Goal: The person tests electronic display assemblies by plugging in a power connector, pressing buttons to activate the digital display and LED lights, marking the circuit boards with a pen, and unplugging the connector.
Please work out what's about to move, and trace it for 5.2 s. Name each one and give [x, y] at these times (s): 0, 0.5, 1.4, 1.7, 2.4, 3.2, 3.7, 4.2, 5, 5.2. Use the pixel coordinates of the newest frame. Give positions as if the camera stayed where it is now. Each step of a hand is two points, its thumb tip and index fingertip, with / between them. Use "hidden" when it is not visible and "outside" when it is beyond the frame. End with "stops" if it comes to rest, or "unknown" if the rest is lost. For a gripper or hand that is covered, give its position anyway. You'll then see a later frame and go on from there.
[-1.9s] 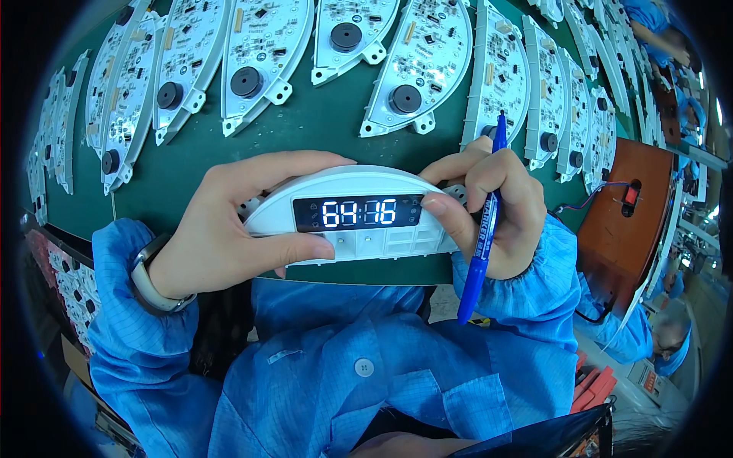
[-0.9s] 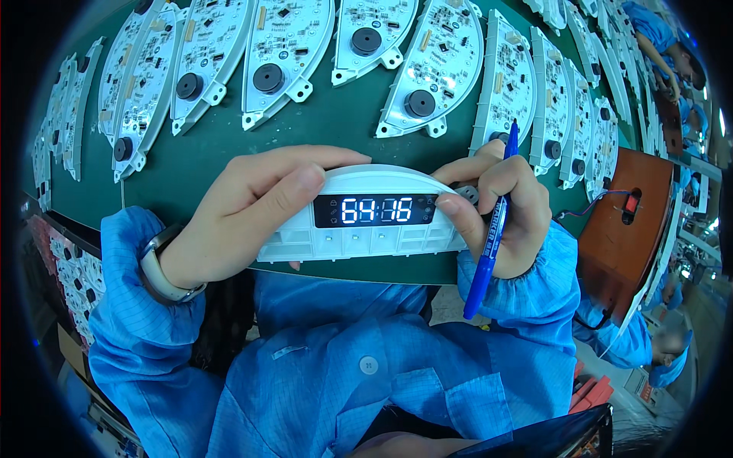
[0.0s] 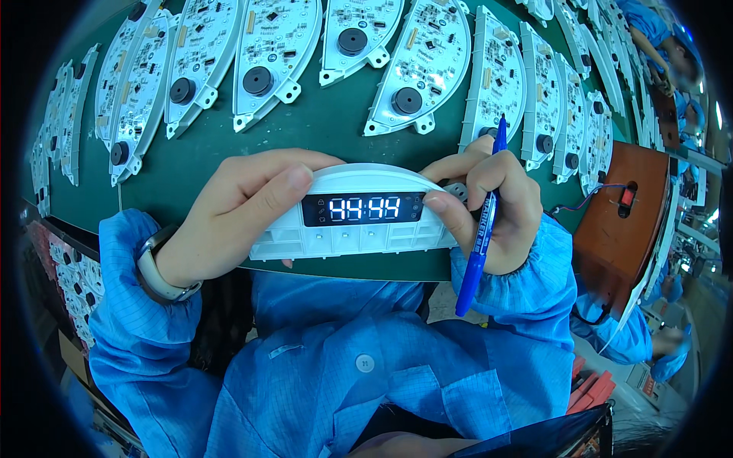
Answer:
white semicircular display assembly: [357, 211] [359, 211] [353, 190] [353, 188] [351, 187] [350, 189] [351, 191] stops
blue marker pen: [483, 220] [485, 219] [502, 202] [505, 201] [507, 203] [502, 205] [504, 208] [504, 207] [512, 211] [513, 210]
left hand: [305, 171]/[342, 172] [306, 166]/[341, 173] [288, 140]/[326, 152] [286, 135]/[323, 147] [290, 138]/[326, 148] [279, 138]/[316, 150] [269, 138]/[309, 152] [269, 138]/[310, 154] [283, 142]/[322, 163] [282, 142]/[320, 158]
right hand: [425, 197]/[475, 200] [423, 201]/[471, 199] [451, 179]/[492, 182] [452, 175]/[491, 178] [464, 169]/[496, 176] [454, 174]/[490, 178] [459, 179]/[493, 183] [456, 180]/[492, 184] [459, 189]/[500, 189] [459, 192]/[501, 190]

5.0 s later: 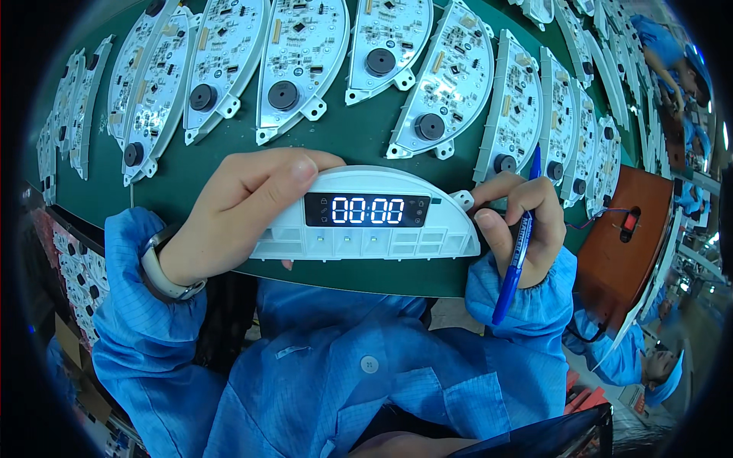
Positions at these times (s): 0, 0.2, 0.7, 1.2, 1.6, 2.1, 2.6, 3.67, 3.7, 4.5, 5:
white semicircular display assembly: [366, 214] [366, 216] [355, 223] [352, 218] [352, 220] [354, 224] [355, 225] [309, 58] [305, 10] outside outside
blue marker pen: [520, 238] [520, 237] [511, 235] [479, 237] [539, 241] [524, 244] [511, 247] [559, 214] [558, 214] [547, 200] [464, 265]
taped power connector with cable: hidden hidden [461, 209] [437, 215] [438, 260] [438, 260] [438, 260] [438, 260] [438, 260] [438, 260] [431, 263]
white semicircular display assembly: hidden hidden hidden hidden hidden hidden hidden outside outside outside [385, 63]
left hand: [307, 161]/[341, 181] [306, 162]/[341, 176] [313, 281]/[346, 230] [339, 265]/[370, 185] [335, 266]/[366, 185] [328, 267]/[360, 183] [330, 269]/[361, 186] [298, 111]/outside [307, 35]/outside outside [387, 14]/[414, 2]
right hand: [472, 215]/[510, 216] [472, 217]/[511, 217] [455, 239]/[500, 218] [429, 231]/[472, 234] [496, 294]/[506, 240] [449, 209]/[462, 220] [434, 213]/[454, 226] [531, 169]/[520, 199] [528, 170]/[517, 200] [515, 155]/[503, 184] [433, 259]/[437, 233]

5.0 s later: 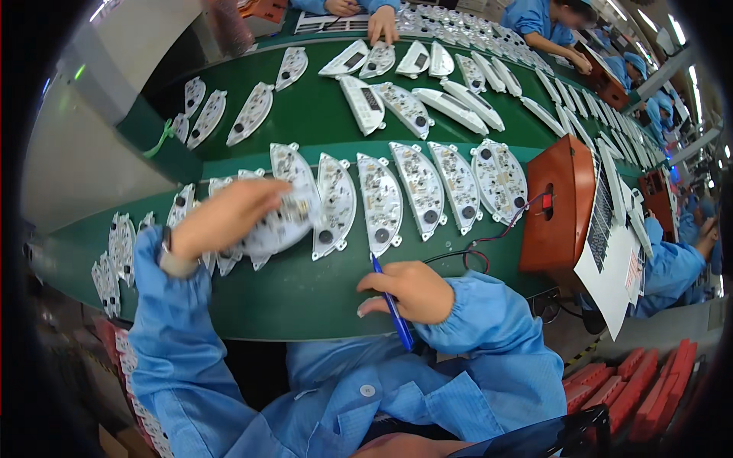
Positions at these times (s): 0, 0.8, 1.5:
blue marker pen: [392, 303] [380, 276] [379, 283]
taped power connector with cable: [366, 308] [362, 282] [364, 282]
white semicircular display assembly: [275, 223] [318, 297] [324, 300]
left hand: [275, 202]/[287, 186] [307, 324]/[311, 279] [312, 333]/[313, 281]
right hand: [368, 306]/[363, 290] [363, 287]/[362, 276] [371, 284]/[369, 277]

